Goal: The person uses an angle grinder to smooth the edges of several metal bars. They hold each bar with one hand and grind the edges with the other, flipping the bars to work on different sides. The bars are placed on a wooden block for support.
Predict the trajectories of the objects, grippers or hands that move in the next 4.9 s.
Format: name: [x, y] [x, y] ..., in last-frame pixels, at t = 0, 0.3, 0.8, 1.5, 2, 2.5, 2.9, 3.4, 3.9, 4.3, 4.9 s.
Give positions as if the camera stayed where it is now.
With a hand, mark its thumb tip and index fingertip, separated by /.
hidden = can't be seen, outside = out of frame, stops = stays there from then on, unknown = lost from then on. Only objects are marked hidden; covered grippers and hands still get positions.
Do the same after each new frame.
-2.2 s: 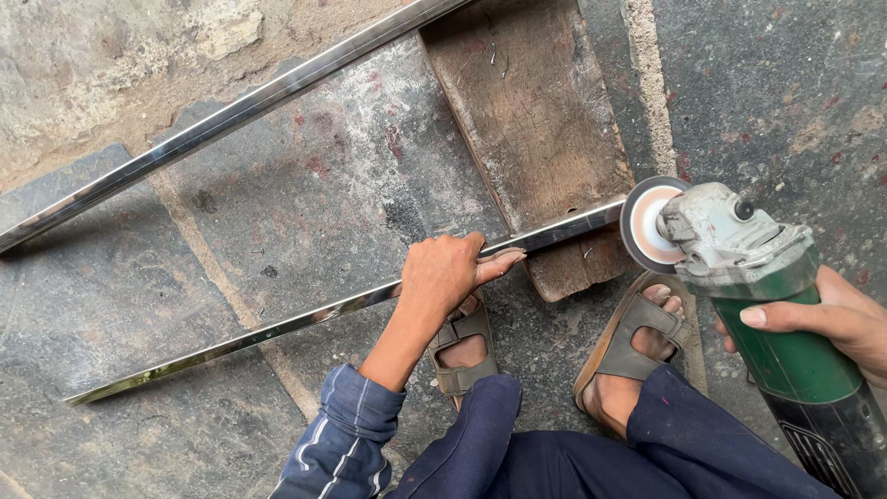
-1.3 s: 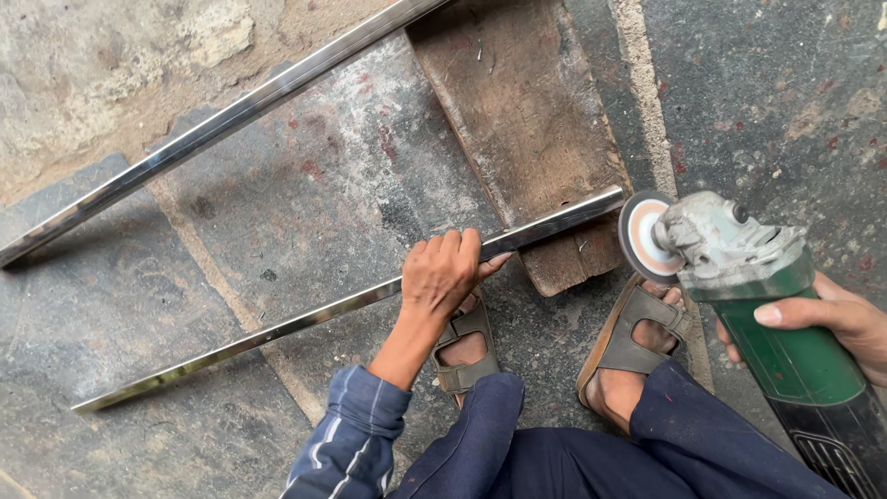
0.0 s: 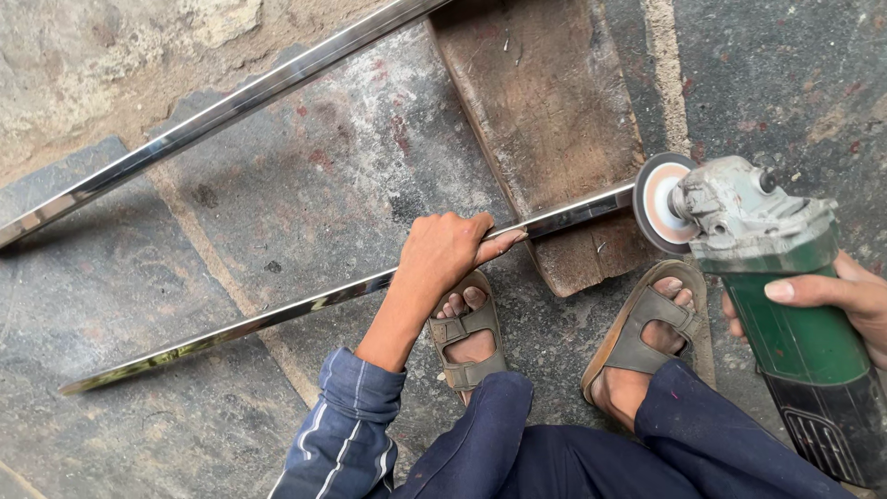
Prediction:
green angle grinder: [776, 284] [769, 294] [771, 297] [765, 293] [760, 296] [772, 303] [779, 278] [769, 300] [773, 305] [761, 287] [757, 256]
shiny square metal bar: [353, 290] [353, 289] [346, 286] [346, 291] [347, 288] [341, 278] [339, 281] [342, 280] [329, 268] [325, 270] [307, 283]
left hand: [517, 237]/[473, 242] [520, 243]/[471, 239] [523, 227]/[468, 242] [522, 236]/[472, 245] [518, 230]/[468, 238] [521, 222]/[471, 231] [524, 224]/[474, 234] [518, 227]/[470, 231] [505, 218]/[458, 224] [501, 219]/[455, 224] [503, 241]/[446, 236]
right hand: [765, 292]/[736, 270] [753, 311]/[733, 278] [750, 315]/[741, 286] [748, 315]/[734, 286] [743, 314]/[730, 290] [756, 323]/[745, 292] [766, 293]/[740, 268] [749, 329]/[727, 284] [751, 332]/[742, 306] [742, 312]/[731, 277] [732, 288]/[727, 254]

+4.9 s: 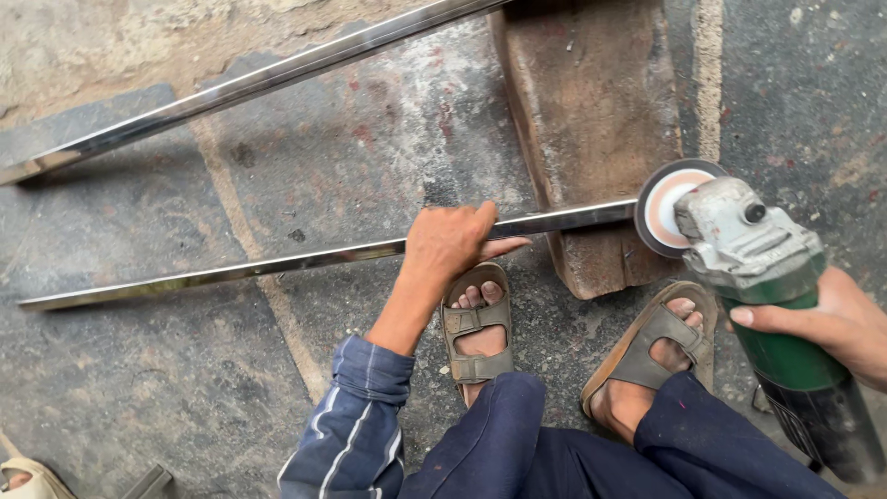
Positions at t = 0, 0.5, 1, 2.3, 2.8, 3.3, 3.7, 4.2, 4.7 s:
green angle grinder: [769, 291] [838, 327] [831, 339] [758, 344] [764, 351] [761, 337] [733, 386] [741, 371] [765, 347]
shiny square metal bar: [333, 255] [113, 310] [124, 308] [124, 308] [124, 308] [124, 308] [124, 308] hidden hidden
shiny square metal bar: [284, 71] [284, 71] hidden [337, 208] [333, 199] [330, 200] [335, 202] [350, 197] [341, 197]
left hand: [526, 243]/[471, 231] [288, 289]/[253, 285] unknown
right hand: [742, 318]/[738, 287] [776, 329]/[768, 330] [771, 350]/[773, 334] [745, 357]/[724, 334] [752, 365]/[729, 327] [751, 356]/[721, 312] [712, 413]/[698, 355] [711, 391]/[700, 342] [704, 360]/[707, 315]

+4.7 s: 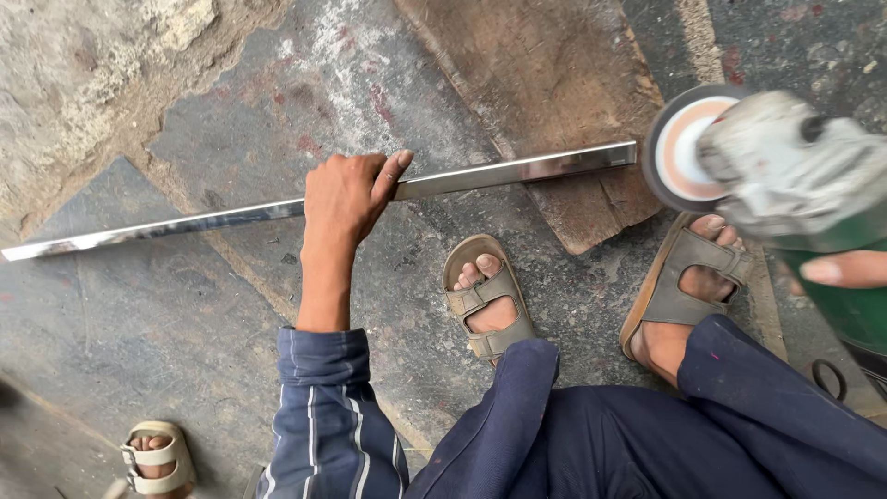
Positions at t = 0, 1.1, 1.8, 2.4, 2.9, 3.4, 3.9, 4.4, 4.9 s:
green angle grinder: [832, 236] outside [876, 247] [799, 212] [786, 223] [799, 239] [792, 206] [801, 213] [831, 163]
shiny square metal bar: [322, 202] hidden [347, 277] [350, 277] [351, 279] [340, 267] [342, 270] [353, 268] [415, 231]
left hand: [409, 145]/[381, 183] [95, 132]/[75, 140] [482, 211]/[440, 214] [509, 190]/[464, 214] [521, 212]/[463, 224] [508, 193]/[451, 198] [518, 202]/[456, 215] [532, 200]/[471, 205] [515, 188]/[440, 150]
right hand: [755, 269]/[755, 214] [761, 291]/[770, 256] [803, 282]/[802, 248] [783, 240]/[746, 200] [767, 257]/[747, 215] [781, 275]/[758, 228] [781, 233]/[732, 198] [830, 212]/[733, 226] [841, 147]/[749, 139]

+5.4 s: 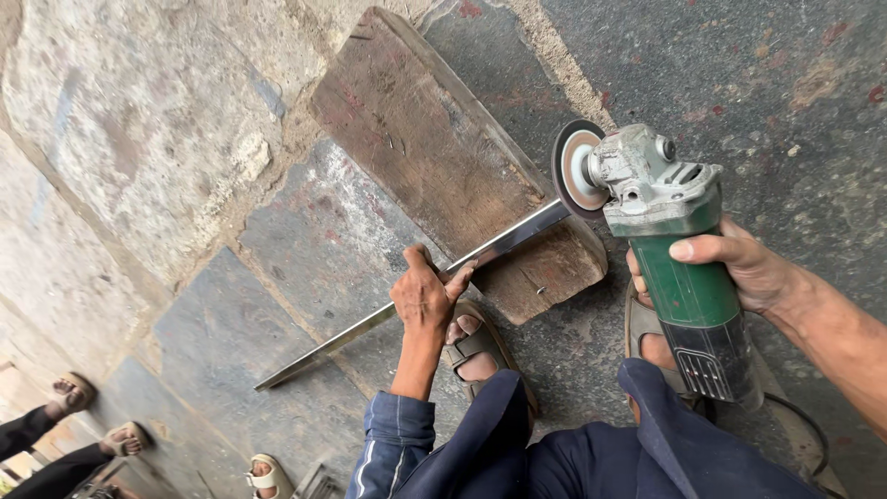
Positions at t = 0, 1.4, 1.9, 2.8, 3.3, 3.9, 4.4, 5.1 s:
green angle grinder: [676, 249] [664, 250] [663, 250] [693, 270] [659, 257] [650, 242] [647, 235] [675, 275]
left hand: [479, 262]/[425, 252] [480, 262]/[438, 276] [480, 259]/[439, 274] [483, 255]/[434, 273] [474, 249]/[429, 271] [459, 244]/[425, 270] [459, 247]/[418, 272] [467, 248]/[432, 270]
right hand: [673, 248]/[627, 231] [660, 245]/[618, 223] [659, 246]/[617, 220] [677, 274]/[651, 243] [642, 268]/[617, 234] [626, 250]/[601, 211] [622, 243]/[596, 207] [643, 301]/[623, 237]

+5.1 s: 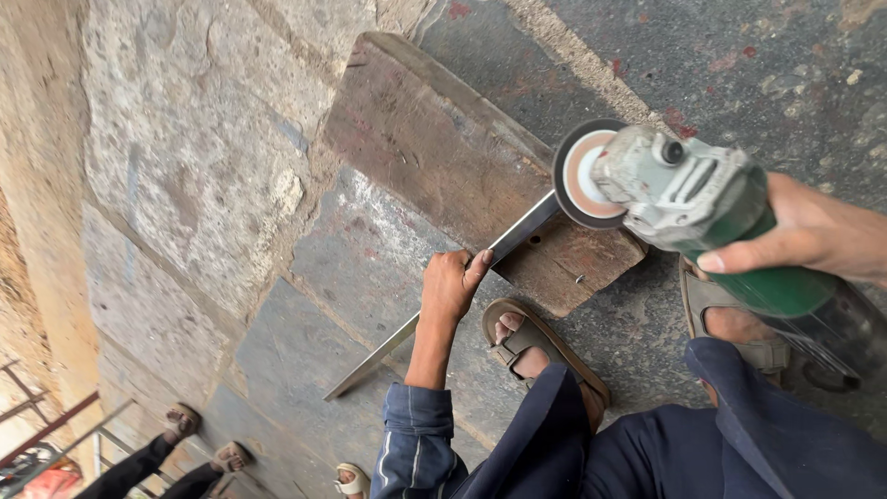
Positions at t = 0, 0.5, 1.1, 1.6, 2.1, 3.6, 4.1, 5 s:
green angle grinder: [728, 238] [802, 237] [786, 217] [839, 181] outside outside outside outside
shiny square metal bar: [446, 295] [453, 293] [456, 292] [463, 290] [204, 376] [460, 314] [447, 303] [438, 315]
left hand: [500, 243]/[470, 270] [516, 239]/[485, 261] [521, 245]/[480, 267] [349, 318]/[383, 314] outside/[63, 452] [549, 261]/[504, 281] [468, 243]/[457, 253] [778, 356]/[777, 292]
right hand: [694, 272]/[663, 206] [750, 266]/[718, 208] [727, 228]/[710, 192] [764, 185]/[742, 172] [826, 186]/[793, 159] [881, 303]/[856, 250] [868, 237]/[838, 194] outside

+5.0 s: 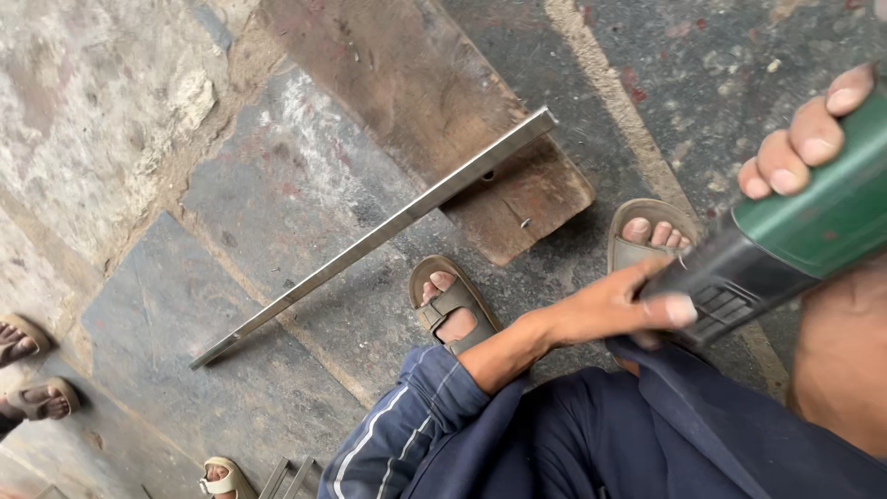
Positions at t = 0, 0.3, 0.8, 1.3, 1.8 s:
green angle grinder: [825, 201] [851, 140] [741, 62] [764, 30] [776, 60]
left hand: [684, 315]/[679, 270] [771, 348]/[732, 248] [712, 289]/[673, 220] [673, 273]/[665, 225] [596, 252]/[604, 221]
right hand: [886, 132]/[846, 120] outside/[826, 58] [726, 52]/[686, 65] [709, 97]/[719, 58] [723, 136]/[770, 109]

